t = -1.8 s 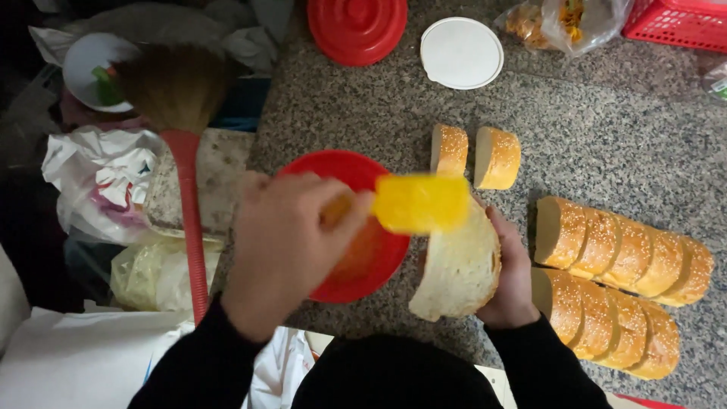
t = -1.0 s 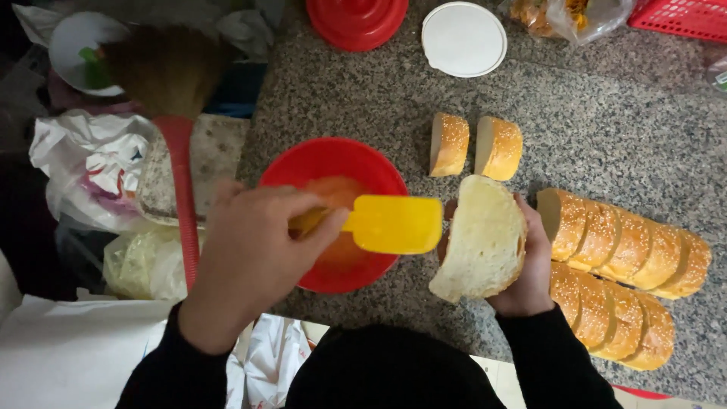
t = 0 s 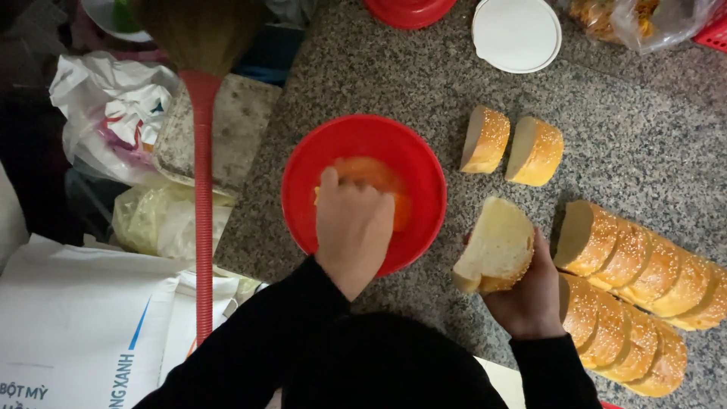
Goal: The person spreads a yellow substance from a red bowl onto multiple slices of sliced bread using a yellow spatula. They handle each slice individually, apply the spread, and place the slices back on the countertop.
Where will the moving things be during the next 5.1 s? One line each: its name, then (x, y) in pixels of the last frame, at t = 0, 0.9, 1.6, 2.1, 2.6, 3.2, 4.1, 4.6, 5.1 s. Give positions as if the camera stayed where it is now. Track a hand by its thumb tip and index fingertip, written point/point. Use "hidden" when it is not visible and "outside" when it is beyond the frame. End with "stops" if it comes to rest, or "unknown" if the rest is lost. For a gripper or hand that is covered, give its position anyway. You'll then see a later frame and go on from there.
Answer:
yellow spatula: (363, 207) (441, 231) (490, 241) (401, 252) (453, 285) (494, 311) (571, 334) (519, 302) (388, 247)
long sesame bread slice: (496, 247) (507, 213) (477, 280) (510, 252) (539, 246) (713, 311) (703, 379) (701, 368) (701, 368)
left hand: (384, 199)/(368, 230) (422, 246)/(423, 225) (503, 221)/(456, 206) (402, 240)/(364, 249) (443, 265)/(408, 277) (491, 308)/(467, 306) (581, 326)/(549, 324) (524, 302)/(496, 291) (379, 267)/(367, 239)
right hand: (533, 223)/(490, 212) (536, 187)/(496, 178) (482, 226)/(452, 219) (536, 204)/(491, 208) (575, 209)/(524, 203) outside/(704, 265) outside/(697, 336) outside (515, 153)/(524, 144)

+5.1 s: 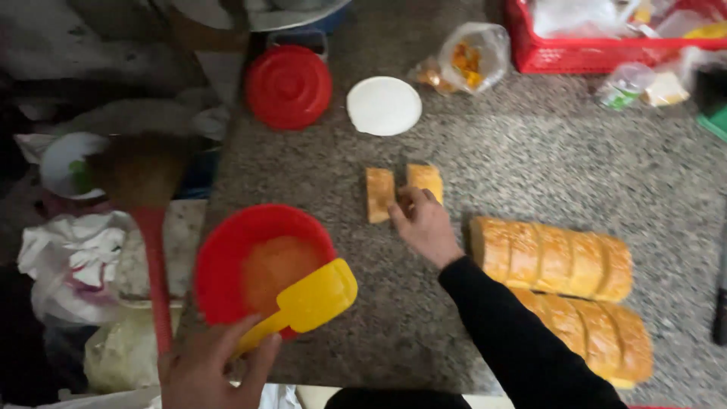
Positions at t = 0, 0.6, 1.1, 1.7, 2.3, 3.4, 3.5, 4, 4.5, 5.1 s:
yellow spatula: (283, 318) (239, 277) (272, 279) (271, 283) (266, 274) (295, 266) (279, 262) (295, 274) (262, 285) (271, 284)
sesame bread slice: (381, 194) (374, 207) (367, 240) (392, 259) (405, 262) (398, 284) (401, 282) (407, 287) (404, 276) (407, 280)
left hand: (275, 339)/(265, 317) (232, 293)/(222, 279) (277, 274)/(276, 296) (270, 277)/(275, 300) (249, 271)/(247, 275) (278, 263)/(278, 267) (270, 261)/(267, 258) (279, 270)/(280, 279) (266, 279)/(258, 302) (282, 270)/(276, 305)
right hand: (393, 204)/(404, 194) (370, 222)/(378, 186) (346, 252)/(368, 210) (402, 244)/(387, 233) (416, 231)/(388, 236) (413, 235)/(385, 233) (417, 235)/(386, 238) (417, 237)/(385, 240) (420, 246)/(389, 247) (421, 255)/(382, 261)

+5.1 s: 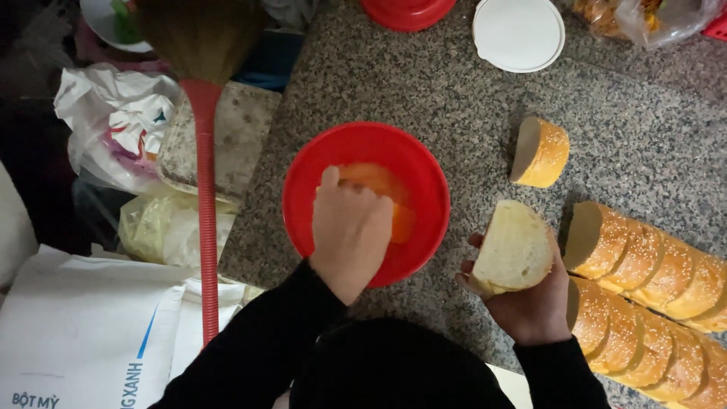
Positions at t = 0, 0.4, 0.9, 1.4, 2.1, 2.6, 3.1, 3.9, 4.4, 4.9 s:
yellow spatula: (366, 214) (375, 209) (446, 239) (502, 205) (455, 189) (471, 256) (399, 196) (355, 208) (360, 207) (366, 215)
sesame bread slice: (512, 249) (511, 237) (512, 212) (496, 280) (513, 266) (518, 261) (502, 210) (485, 228) (497, 257) (497, 249)
left hand: (380, 201)/(369, 239) (362, 202)/(349, 222) (433, 255)/(432, 228) (509, 206)/(469, 184) (464, 193)/(418, 190) (467, 239)/(431, 233) (392, 191)/(365, 186) (361, 207)/(343, 215) (368, 209)/(368, 237) (367, 211)/(351, 220)
right hand: (544, 229)/(488, 219) (556, 214)/(492, 206) (549, 186)/(511, 175) (471, 201)/(466, 194) (528, 215)/(472, 228) (549, 207)/(512, 212) (517, 223)/(532, 201) (475, 242)/(518, 188) (537, 233)/(512, 210) (540, 215)/(489, 215)

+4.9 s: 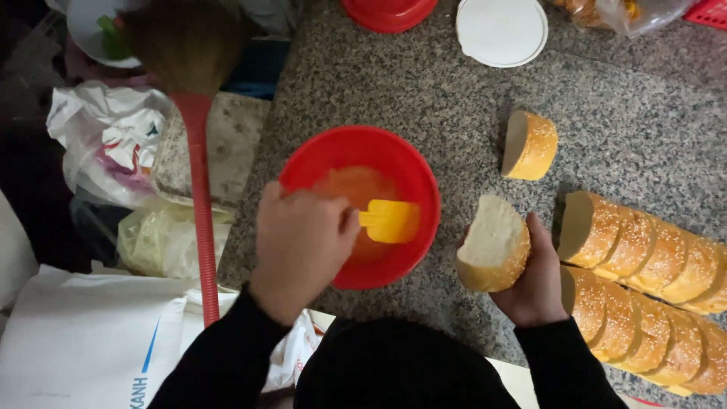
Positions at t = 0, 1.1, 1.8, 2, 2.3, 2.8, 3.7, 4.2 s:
yellow spatula: (359, 218) (418, 218) (373, 202) (387, 201) (339, 215) (355, 214) (428, 224) (442, 237)
sesame bread slice: (493, 244) (482, 264) (496, 258) (490, 258) (503, 246) (499, 247) (488, 218) (464, 253)
left hand: (360, 214)/(345, 224) (396, 207)/(376, 198) (368, 202)/(348, 197) (376, 206)/(353, 206) (339, 211)/(327, 238) (371, 210)/(363, 245) (395, 231)/(402, 219) (438, 228)/(401, 218)
right hand: (533, 208)/(483, 211) (521, 205)/(478, 196) (535, 207)/(485, 198) (527, 209)/(484, 198) (544, 210)/(492, 206) (528, 218)/(478, 208) (541, 189)/(494, 180) (496, 194)/(446, 211)

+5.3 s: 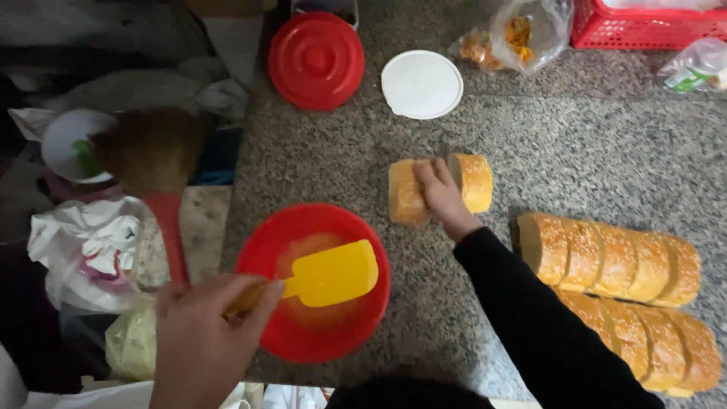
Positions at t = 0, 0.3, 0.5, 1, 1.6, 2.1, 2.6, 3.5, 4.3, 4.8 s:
yellow spatula: (293, 286) (288, 288) (287, 285) (302, 277) (318, 285) (323, 290) (339, 267) (338, 274) (357, 266) (315, 291)
sesame bread slice: (409, 192) (385, 187) stops
sesame bread slice: (471, 182) (471, 182) (471, 182) (470, 168) (473, 246) (454, 275) (442, 270) (464, 289) (460, 297) (468, 280)
left hand: (280, 289)/(267, 293) (274, 290)/(267, 292) (274, 286)/(266, 287) (292, 280)/(276, 284) (327, 280)/(329, 310) (324, 292)/(317, 304) (321, 273)/(314, 268) (331, 277)/(314, 270) (341, 269)/(322, 271) (318, 293)/(317, 308)
right hand: (418, 164)/(415, 165) (386, 156)/(392, 151) (427, 146)/(433, 142) (455, 182)/(489, 168) (515, 226)/(468, 212) (482, 243)/(444, 244) (475, 230)/(428, 231) (491, 244)/(455, 235) (488, 248)/(443, 244) (494, 251)/(449, 249)

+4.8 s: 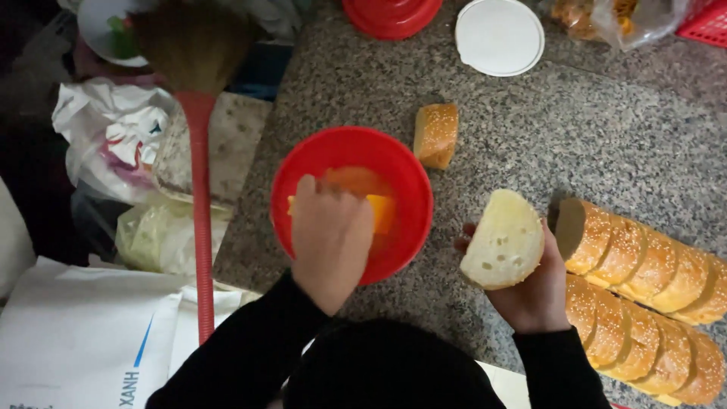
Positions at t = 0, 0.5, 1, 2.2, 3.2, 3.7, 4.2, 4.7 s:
yellow spatula: (350, 211) (351, 219) (361, 208) (479, 237) (432, 227) (364, 189) (334, 195) (344, 205)
sesame bread slice: (503, 241) (500, 242) (492, 226) (477, 263) (499, 252) (482, 206) (464, 228) (477, 225)
left hand: (353, 214)/(348, 229) (352, 224)/(361, 244) (346, 207)/(337, 216) (490, 221)/(455, 203) (421, 217)/(393, 219) (353, 186)/(330, 192) (329, 190)/(303, 208) (349, 202)/(342, 223)
right hand: (541, 216)/(488, 207) (534, 217)/(480, 215) (540, 208)/(487, 196) (498, 200)/(448, 209) (527, 199)/(500, 209) (483, 221)/(519, 195) (438, 250)/(495, 203) (482, 230)/(513, 183)

